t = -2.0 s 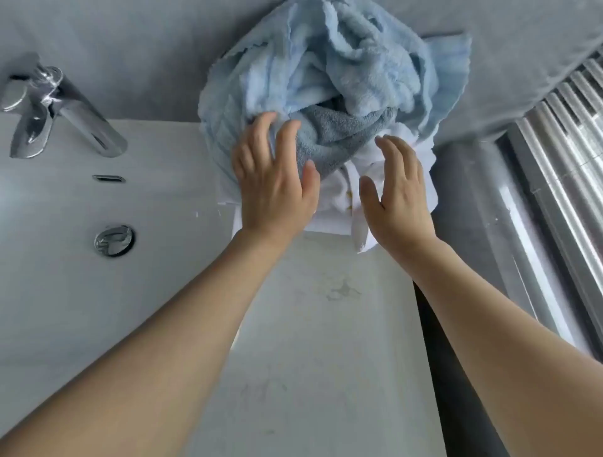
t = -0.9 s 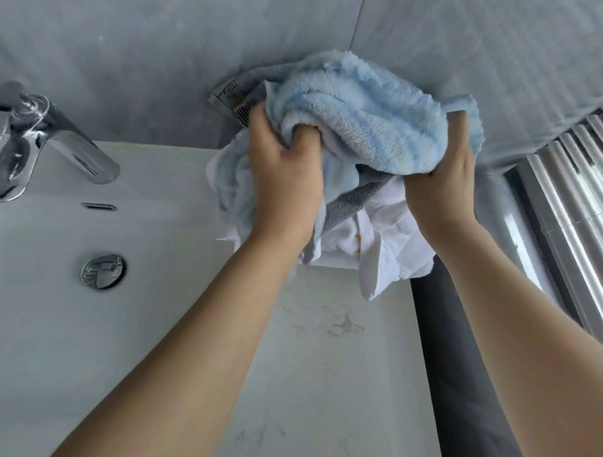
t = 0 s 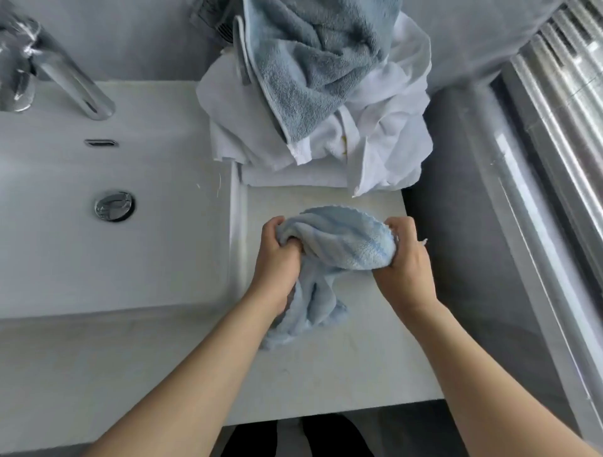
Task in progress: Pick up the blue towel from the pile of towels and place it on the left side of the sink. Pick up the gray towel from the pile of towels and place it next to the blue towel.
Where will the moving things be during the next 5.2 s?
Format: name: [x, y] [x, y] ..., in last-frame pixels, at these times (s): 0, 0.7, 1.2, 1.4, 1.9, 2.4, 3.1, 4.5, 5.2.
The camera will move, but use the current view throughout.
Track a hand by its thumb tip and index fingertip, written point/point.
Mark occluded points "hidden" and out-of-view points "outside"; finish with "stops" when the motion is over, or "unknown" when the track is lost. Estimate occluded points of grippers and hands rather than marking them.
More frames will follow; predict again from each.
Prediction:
light blue striped towel: [325, 254] [270, 333] [40, 375] outside outside outside outside stops
gray towel: [316, 57] [316, 57] [316, 57] [316, 57] [316, 57] [316, 57] [316, 57] [316, 57] [293, 17]
left hand: [298, 235]/[300, 222] [255, 331]/[253, 320] [19, 373]/[29, 350] outside outside outside outside [300, 108]/[268, 45] [263, 88]/[261, 65]
right hand: [370, 245]/[382, 231] [277, 330]/[281, 319] [42, 380]/[75, 344] outside outside outside outside [361, 94]/[378, 29] [333, 50]/[344, 39]

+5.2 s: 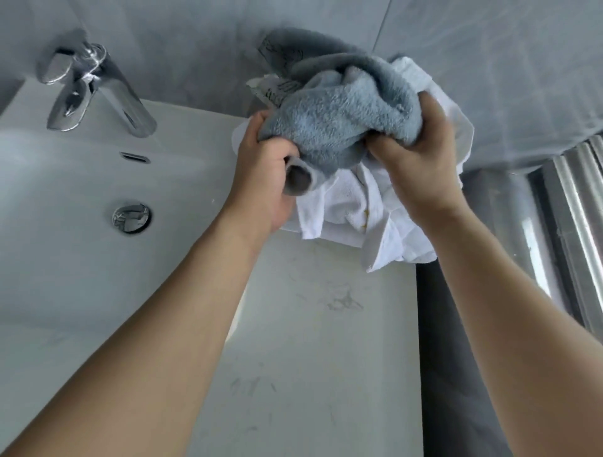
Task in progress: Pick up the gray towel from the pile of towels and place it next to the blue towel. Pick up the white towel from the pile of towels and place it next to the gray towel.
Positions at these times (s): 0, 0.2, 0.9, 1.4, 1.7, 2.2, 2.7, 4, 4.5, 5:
gray towel: [339, 108] [330, 173] [324, 338] [246, 384] [95, 400] outside outside outside outside hidden
left hand: [296, 160]/[299, 135] [284, 209]/[295, 197] [302, 359]/[303, 306] [210, 396]/[219, 379] [53, 407]/[57, 395] outside outside outside [150, 276]/[150, 239] [302, 225]/[291, 180]
right hand: [373, 139]/[386, 127] [360, 198]/[362, 161] [337, 358]/[339, 303] [249, 387]/[250, 377] [85, 411]/[105, 395] outside outside outside [210, 282]/[227, 241] [369, 230]/[389, 193]

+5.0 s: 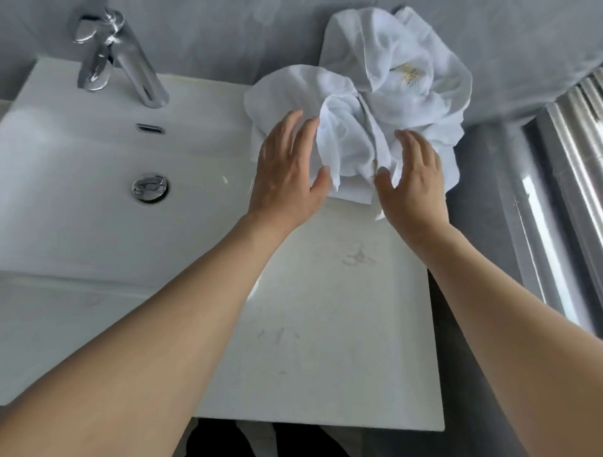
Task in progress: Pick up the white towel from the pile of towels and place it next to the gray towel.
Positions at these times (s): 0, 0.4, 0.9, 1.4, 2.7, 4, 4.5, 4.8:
white towel with gold embroidery: [367, 132] [370, 126] [366, 119] [369, 122] [383, 116] [368, 159] [382, 131] [399, 88]
left hand: [322, 167]/[309, 126] [351, 110]/[326, 67] [349, 104]/[332, 88] [349, 107]/[330, 89] [376, 119]/[358, 89] [353, 163]/[340, 145] [333, 145]/[319, 115] [375, 87]/[353, 79]
right hand: [383, 169]/[400, 134] [387, 115]/[414, 74] [383, 112]/[397, 91] [399, 109]/[415, 100] [422, 147]/[444, 97] [390, 162]/[408, 142] [418, 130]/[465, 111] [431, 118]/[439, 123]

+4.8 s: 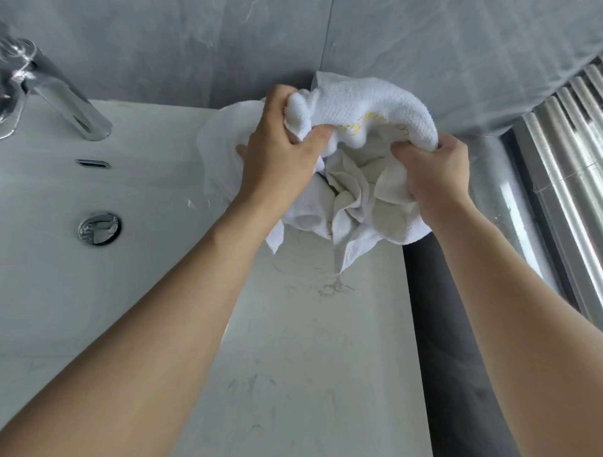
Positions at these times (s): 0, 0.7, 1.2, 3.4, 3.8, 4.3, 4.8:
white towel with gold embroidery: [358, 118] [357, 176] [333, 206] [341, 223] [333, 264] [332, 291] [319, 296]
left hand: [327, 123]/[301, 114] [331, 205]/[330, 192] [292, 183]/[312, 148] [285, 245]/[299, 232] [281, 291]/[296, 278] [290, 305]/[297, 303] [272, 318]/[278, 322]
right hand: [397, 147]/[406, 154] [430, 167]/[451, 113] [372, 172]/[383, 173] [380, 238]/[399, 255] [359, 294]/[371, 308] [360, 322]/[382, 339] [342, 322]/[354, 335]

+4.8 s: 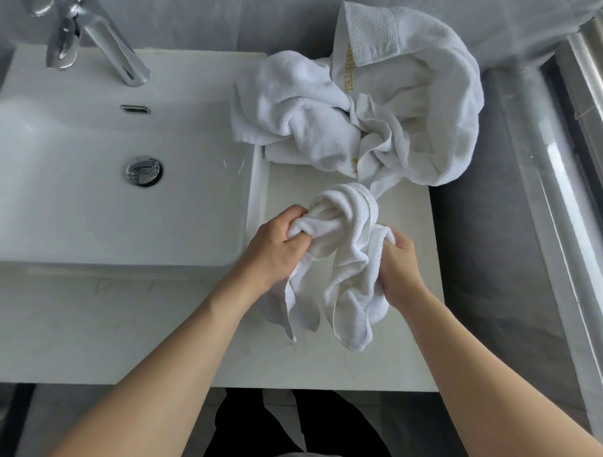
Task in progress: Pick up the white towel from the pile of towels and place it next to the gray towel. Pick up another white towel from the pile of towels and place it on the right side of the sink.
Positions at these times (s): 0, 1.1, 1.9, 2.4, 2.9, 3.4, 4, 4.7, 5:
white towel with gold embroidery: [344, 245] [106, 283] [72, 263] [46, 268] outside stops
white towel with gold embroidery: [415, 94] [415, 94] [415, 94] [415, 94] [415, 94] [415, 94] [415, 94] [401, 114] [416, 148]
left hand: [304, 232]/[309, 233] outside outside outside [98, 304]/[102, 283] [307, 298]/[308, 274] [329, 155]/[318, 108] [340, 144]/[329, 95] [397, 159]/[409, 73]
right hand: [369, 245]/[380, 249] outside outside outside [136, 304]/[146, 278] [337, 293]/[342, 272] [412, 146]/[432, 100] [459, 110]/[451, 97] [471, 169]/[466, 162]

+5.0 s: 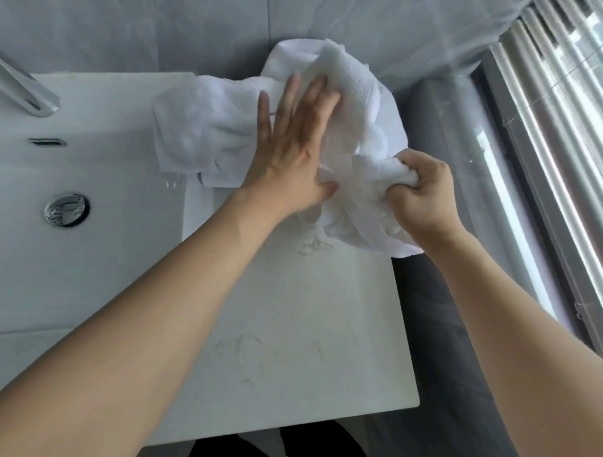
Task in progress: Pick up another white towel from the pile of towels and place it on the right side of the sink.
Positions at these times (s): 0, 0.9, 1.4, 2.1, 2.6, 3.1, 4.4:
white towel with gold embroidery: [363, 160] [341, 326] [318, 317] [112, 394] outside outside outside
left hand: [333, 183]/[330, 96] [302, 297]/[315, 260] [283, 321]/[279, 295] [48, 366]/[60, 368] outside outside outside
right hand: [403, 191]/[396, 187] [357, 280]/[350, 272] [334, 297]/[323, 269] [100, 398]/[133, 382] outside outside [36, 250]/[37, 203]

